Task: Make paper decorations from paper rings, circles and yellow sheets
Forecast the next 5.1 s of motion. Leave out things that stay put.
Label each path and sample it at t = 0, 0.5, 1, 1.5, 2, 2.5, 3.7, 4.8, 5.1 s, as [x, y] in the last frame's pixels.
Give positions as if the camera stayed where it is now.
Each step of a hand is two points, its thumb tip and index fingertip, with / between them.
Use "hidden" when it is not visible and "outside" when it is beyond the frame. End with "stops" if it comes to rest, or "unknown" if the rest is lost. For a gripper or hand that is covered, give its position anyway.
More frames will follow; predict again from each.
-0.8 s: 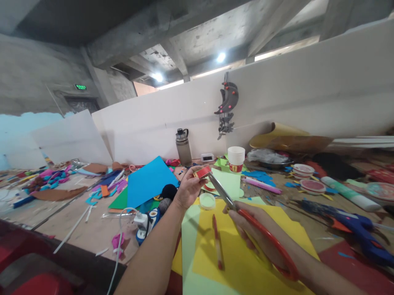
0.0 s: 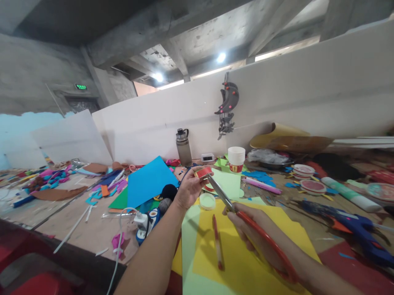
left hand: [200, 178]/[203, 168] [201, 178]/[204, 169] [202, 178]/[205, 169] [202, 179]/[205, 169] [203, 179]/[204, 171] [202, 179]/[204, 171] [207, 177]/[207, 168] [208, 178]/[209, 168] [210, 179]/[211, 168]

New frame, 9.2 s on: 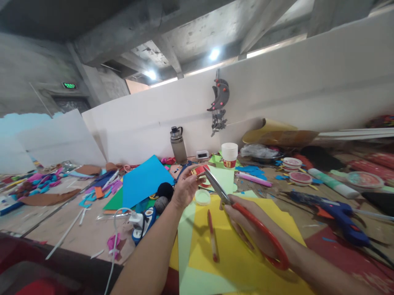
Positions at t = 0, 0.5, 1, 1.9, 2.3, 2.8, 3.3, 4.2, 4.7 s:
red-handled scissors: [234, 206] [234, 207] [234, 205] [240, 184] [245, 183] [237, 189] [235, 190] [233, 192] [233, 192]
red paper cup ring: [199, 170] [200, 170] [193, 170] [221, 188] [221, 188] [204, 180] [198, 176] stops
left hand: [197, 174]/[199, 165] [197, 174]/[199, 165] [189, 166]/[192, 166] [230, 190]/[228, 186] [229, 191]/[227, 188] [209, 174]/[206, 171] [203, 170]/[200, 168] stops
right hand: [223, 204]/[231, 218] [222, 204]/[229, 216] [225, 206]/[230, 211] [231, 190]/[233, 174] [231, 188]/[233, 180] [232, 190]/[229, 181] unknown

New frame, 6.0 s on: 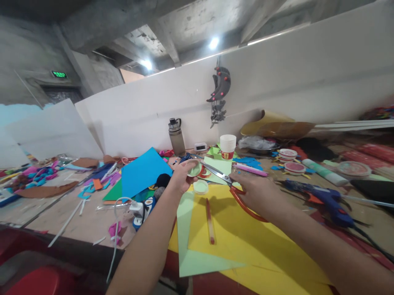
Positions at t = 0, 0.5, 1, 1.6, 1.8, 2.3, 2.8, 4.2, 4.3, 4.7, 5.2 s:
red-handled scissors: [230, 183] [230, 185] [231, 180] [231, 179] [230, 179] [230, 179] [230, 180] [235, 178] [235, 180] [235, 173] [240, 174]
red paper cup ring: [195, 169] [194, 169] [193, 166] [194, 166] [194, 167] [195, 168] [196, 168] [200, 165] [203, 167] [200, 164] [207, 168]
left hand: [198, 162]/[198, 161] [198, 162]/[199, 160] [196, 158]/[195, 156] [199, 158]/[196, 157] [200, 158]/[196, 158] [201, 160]/[198, 159] [200, 159]/[198, 160] [203, 169]/[204, 165] [203, 168]/[205, 164] [197, 166]/[202, 161] [204, 170]/[209, 165]
right hand: [235, 185]/[229, 176] [235, 188]/[226, 178] [235, 183]/[228, 173] [237, 183]/[229, 173] [235, 184]/[229, 173] [237, 184]/[229, 173] [236, 185]/[229, 175] [238, 182]/[233, 174] [237, 185]/[231, 179] [229, 180]/[228, 170] [227, 179]/[230, 175]

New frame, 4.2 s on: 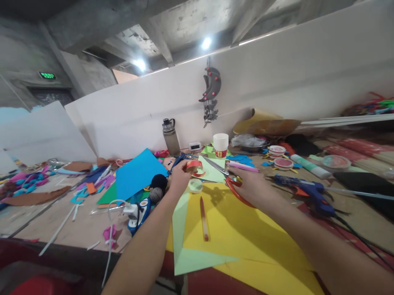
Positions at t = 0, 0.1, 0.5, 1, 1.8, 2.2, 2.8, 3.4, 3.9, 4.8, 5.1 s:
red-handled scissors: [228, 176] [228, 178] [227, 171] [231, 172] [219, 190] stops
red paper cup ring: [194, 165] [196, 167] [193, 164] [200, 167] [185, 160] [189, 163] stops
left hand: [196, 168]/[198, 165] [196, 168]/[198, 163] [191, 166]/[195, 161] [197, 170]/[202, 164] [186, 160]/[186, 153] [188, 167]/[193, 155] stops
right hand: [231, 180]/[225, 172] [230, 183]/[224, 177] [222, 178]/[221, 169] [219, 177]/[222, 173] [210, 194]/[218, 200] [211, 195]/[219, 202] stops

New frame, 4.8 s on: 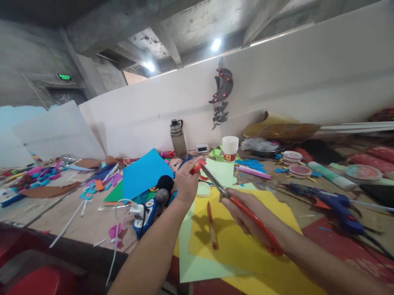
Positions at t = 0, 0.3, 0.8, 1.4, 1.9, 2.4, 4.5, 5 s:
red-handled scissors: [229, 197] [229, 197] [230, 196] [229, 198] [229, 198] [230, 198] [235, 186] [234, 186]
red paper cup ring: [198, 166] [198, 167] [197, 165] [198, 167] [199, 168] [199, 167] [200, 174] [199, 175]
left hand: [196, 169]/[203, 157] [197, 169]/[204, 157] [197, 166]/[198, 160] [199, 166]/[203, 158] [198, 167]/[203, 158] [198, 168]/[202, 158] [204, 167]/[207, 168] [203, 168]/[205, 170]
right hand: [219, 200]/[232, 209] [220, 199]/[231, 209] [219, 199]/[226, 206] [220, 199]/[230, 209] [218, 201]/[229, 208] [217, 202]/[226, 207] [240, 190]/[232, 179] [240, 190]/[232, 179]

